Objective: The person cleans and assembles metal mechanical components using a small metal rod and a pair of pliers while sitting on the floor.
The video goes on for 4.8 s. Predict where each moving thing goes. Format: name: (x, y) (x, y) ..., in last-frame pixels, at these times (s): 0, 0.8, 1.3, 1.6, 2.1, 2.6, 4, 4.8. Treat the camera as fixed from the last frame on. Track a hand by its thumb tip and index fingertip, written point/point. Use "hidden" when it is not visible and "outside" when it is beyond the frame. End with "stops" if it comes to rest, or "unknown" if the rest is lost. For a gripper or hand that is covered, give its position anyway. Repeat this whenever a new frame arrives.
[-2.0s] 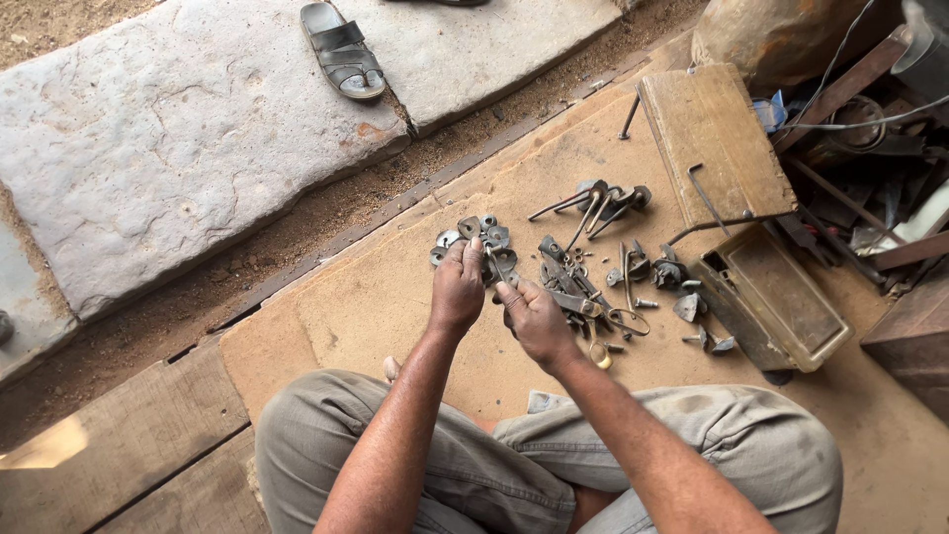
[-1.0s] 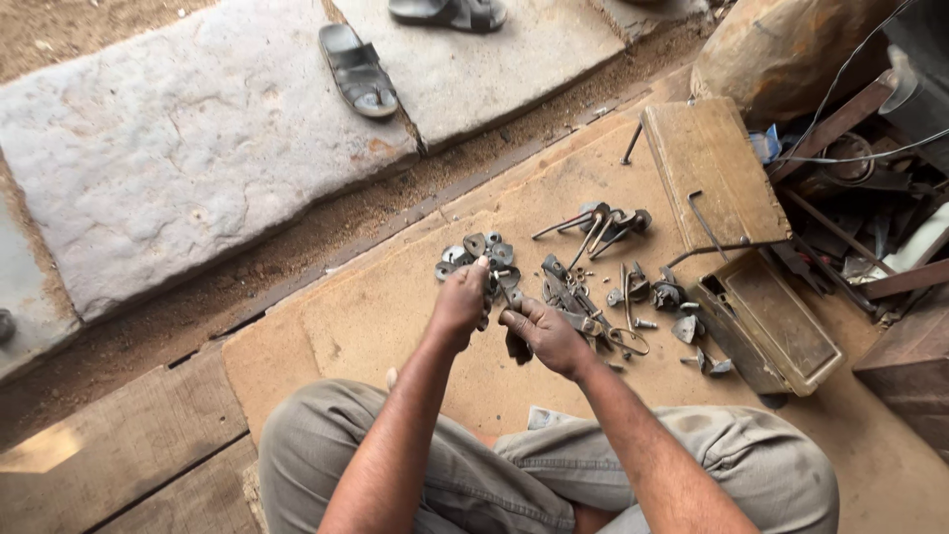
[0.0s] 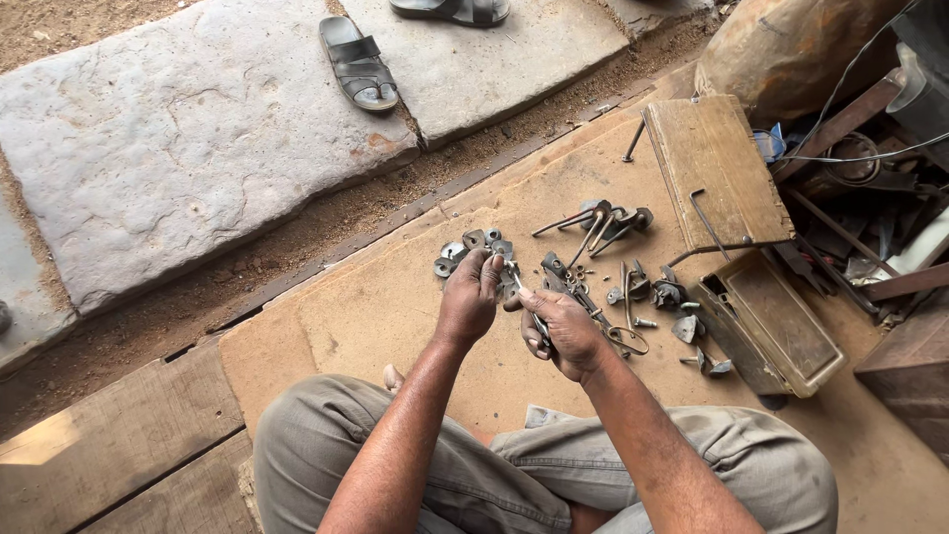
small silver open-ended wrench: (526, 300) (512, 297) (511, 301) (514, 305) (505, 293) (523, 301) (527, 282) (520, 288)
small metal fitting with bolt and nut: (504, 264) (501, 270) (496, 276) (499, 286) (490, 266) (508, 269) (473, 272) (477, 277)
left hand: (498, 258)/(498, 262) (498, 262)/(493, 282) (490, 257)/(497, 293) (492, 266)/(496, 296) (480, 250)/(493, 262) (504, 262)/(504, 265) (463, 254)/(478, 285) (473, 257)/(485, 287)
right hand: (526, 290)/(510, 308) (518, 298)/(506, 314) (511, 310)/(512, 317) (511, 315)/(520, 313) (511, 300)/(504, 321) (526, 289)/(514, 311) (530, 295)/(527, 300) (513, 301)/(515, 288)

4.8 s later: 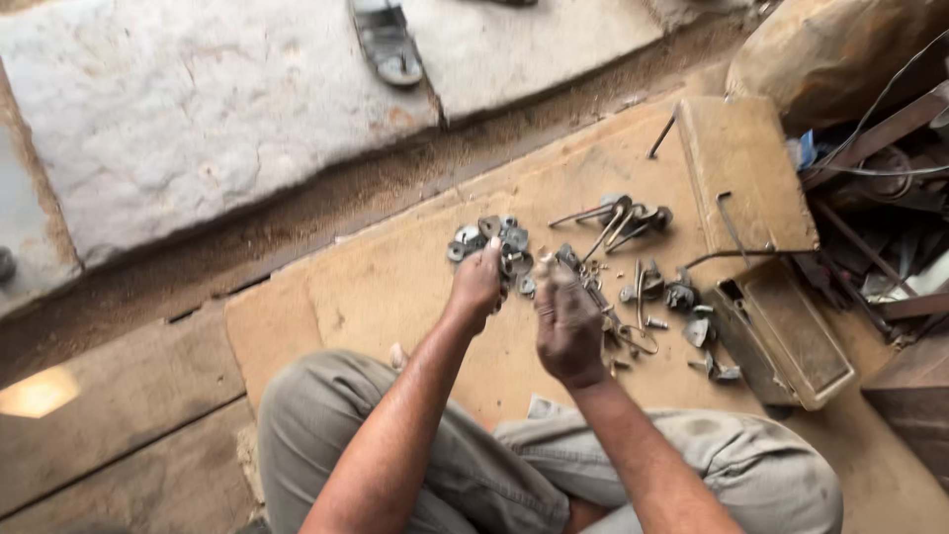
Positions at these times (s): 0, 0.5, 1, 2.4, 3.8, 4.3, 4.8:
small silver open-ended wrench: (546, 270) (538, 279) (536, 278) (530, 277) (532, 304) (525, 300) (527, 297)
small metal fitting with bolt and nut: (498, 255) (506, 251) (519, 258) (516, 252) (515, 269) (515, 269) (520, 275)
left hand: (495, 234)/(506, 266) (502, 234)/(505, 258) (518, 246)/(511, 263) (507, 235)/(515, 268) (514, 247)/(511, 277) (515, 246)/(504, 280) (520, 253)/(510, 283)
right hand: (538, 283)/(541, 270) (543, 286)/(545, 278) (541, 286)/(543, 278) (530, 286)/(530, 293) (527, 338)/(528, 334) (522, 330)/(524, 331) (519, 319)/(526, 321)

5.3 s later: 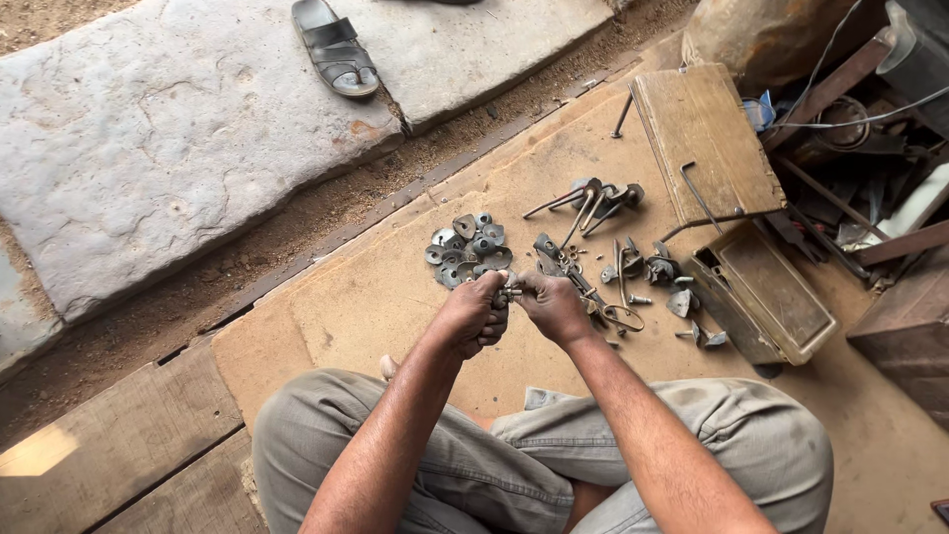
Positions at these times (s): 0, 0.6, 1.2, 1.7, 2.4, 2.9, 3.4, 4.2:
small silver open-ended wrench: (517, 292) (523, 295) (500, 308) (501, 306) (497, 314) (518, 300) (521, 301) (525, 279)
small metal fitting with bolt and nut: (501, 291) (510, 293) (479, 271) (481, 267) (487, 271) (499, 289) (485, 273) (471, 269)
left hand: (503, 272)/(490, 303) (503, 284)/(501, 308) (461, 241)/(474, 271) (475, 247)/(478, 277) (478, 251)/(482, 281) (496, 274)/(499, 304) (476, 256)/(484, 286) (458, 247)/(483, 256)
right hand: (515, 292)/(513, 281) (519, 284)/(519, 287) (493, 312)/(508, 351) (494, 309)/(511, 345) (493, 337)/(499, 346) (514, 309)/(517, 308) (512, 323)/(524, 322) (513, 303)/(521, 319)

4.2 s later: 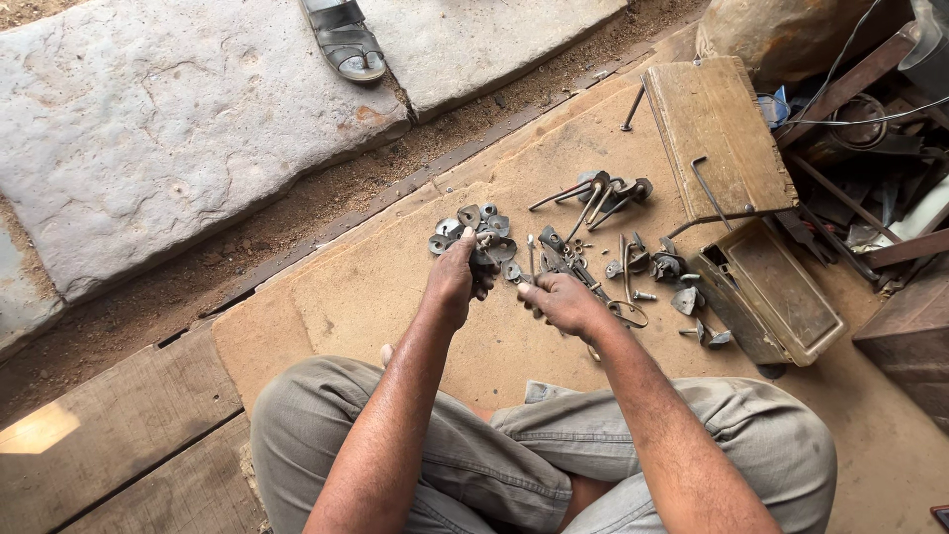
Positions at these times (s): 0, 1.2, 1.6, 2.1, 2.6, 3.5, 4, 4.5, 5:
small silver open-ended wrench: (532, 267) (511, 325) stops
dark metal pliers: hidden (578, 282) (580, 279) (590, 232) (543, 262) (523, 266) (524, 265) (521, 266) (488, 266)
small metal fitting with bolt and nut: (477, 255) (480, 241) (479, 242) (483, 246) (487, 242) (490, 242) (500, 232) (507, 236) (481, 225)
left hand: (466, 232)/(491, 242) (468, 248)/(484, 234) (468, 248)/(481, 234) (477, 247)/(488, 230) (478, 250)/(489, 235) (488, 258)/(487, 232) (504, 252)/(494, 227) (523, 263)/(511, 264) (494, 249)/(497, 262)
right hand: (519, 290)/(527, 306) (544, 306)/(560, 312) (554, 295)/(568, 308) (579, 257)/(576, 267) (547, 288)/(548, 277) (537, 288)/(535, 276) (534, 292)/(527, 297) (531, 296)/(524, 302) (502, 328)/(509, 304)

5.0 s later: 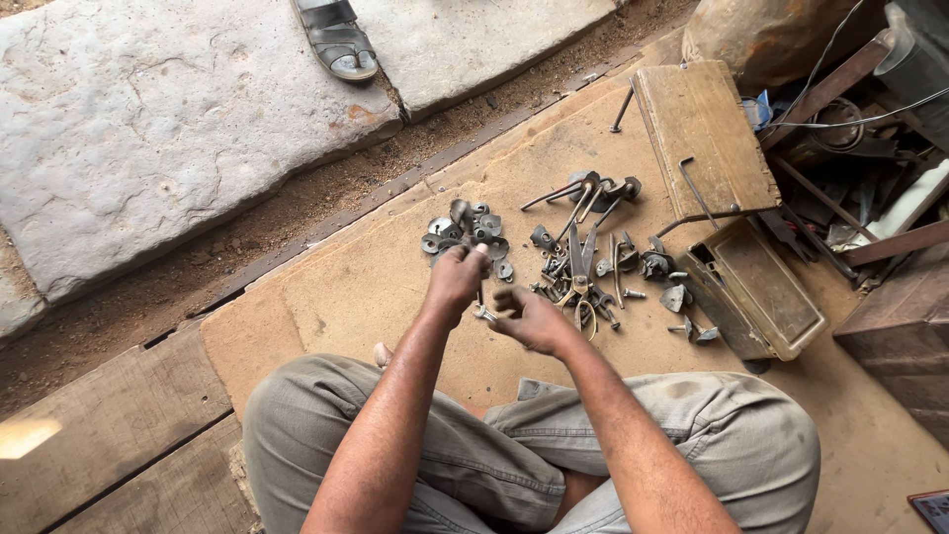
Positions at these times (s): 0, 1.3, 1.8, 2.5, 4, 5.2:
small silver open-ended wrench: (494, 319) (522, 246) (523, 247) (519, 245) (570, 247) (496, 252)
dark metal pliers: (477, 264) (493, 254) (498, 255) (490, 253) (526, 285) (489, 266)
small metal fitting with bolt and nut: (470, 223) (495, 216) (504, 216) (495, 214) (547, 256) (499, 233)
left hand: (483, 247)/(486, 259) (475, 232)/(505, 263) (482, 231)/(507, 267) (474, 229)/(504, 265) (531, 275)/(523, 316) (494, 275)/(500, 283)
right hand: (493, 325)/(499, 302) (531, 254)/(525, 264) (527, 263)/(524, 267) (536, 261)/(535, 266) (591, 227)/(596, 224) (481, 285)/(490, 268)

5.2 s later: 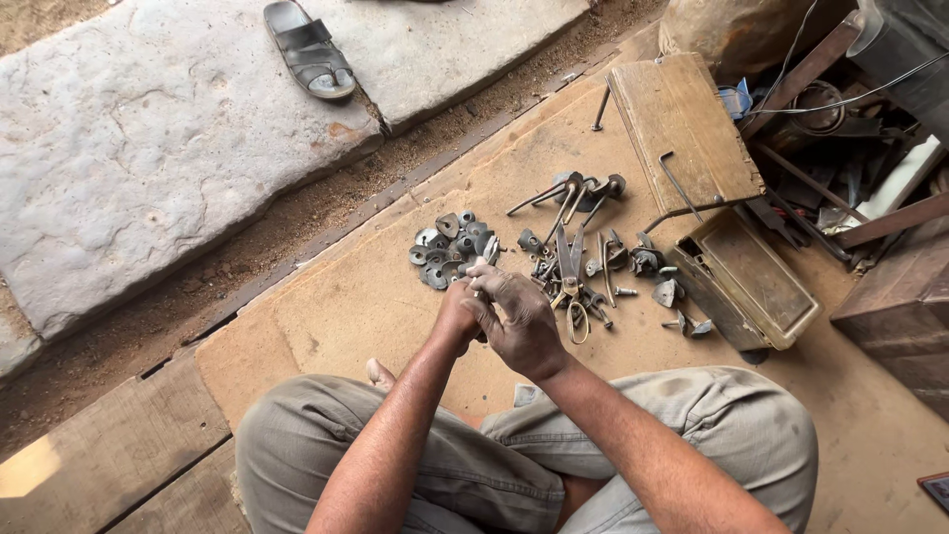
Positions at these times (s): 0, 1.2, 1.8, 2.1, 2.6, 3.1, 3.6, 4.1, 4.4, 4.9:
small silver open-ended wrench: (486, 267) (483, 269) (515, 267) (539, 260) (555, 268) (513, 276) (479, 273) (513, 264) (523, 262) (528, 258)
dark metal pliers: (483, 279) (473, 270) (486, 279) (498, 290) (520, 309) (493, 307) (463, 274) (477, 280) (483, 282) (485, 284)
small metal fitting with bolt and nut: (492, 246) (480, 233) (496, 242) (512, 255) (536, 289) (498, 273) (470, 234) (488, 243) (496, 248) (500, 250)
left hand: (489, 289)/(495, 296) (463, 249)/(479, 289) (477, 255)/(493, 297) (492, 267)/(504, 313) (524, 299)/(514, 341) (500, 291)/(499, 327) (456, 258)/(474, 291) (466, 254)/(484, 295) (474, 258)/(489, 301) (480, 264)/(492, 305)
right hand: (469, 301)/(478, 285) (478, 302)/(484, 305) (526, 297)/(527, 284) (553, 273)/(551, 259) (572, 235)/(575, 223) (500, 279)/(500, 254) (472, 307)/(481, 274) (525, 293)/(527, 274) (535, 284)/(536, 267) (543, 272)/(549, 253)

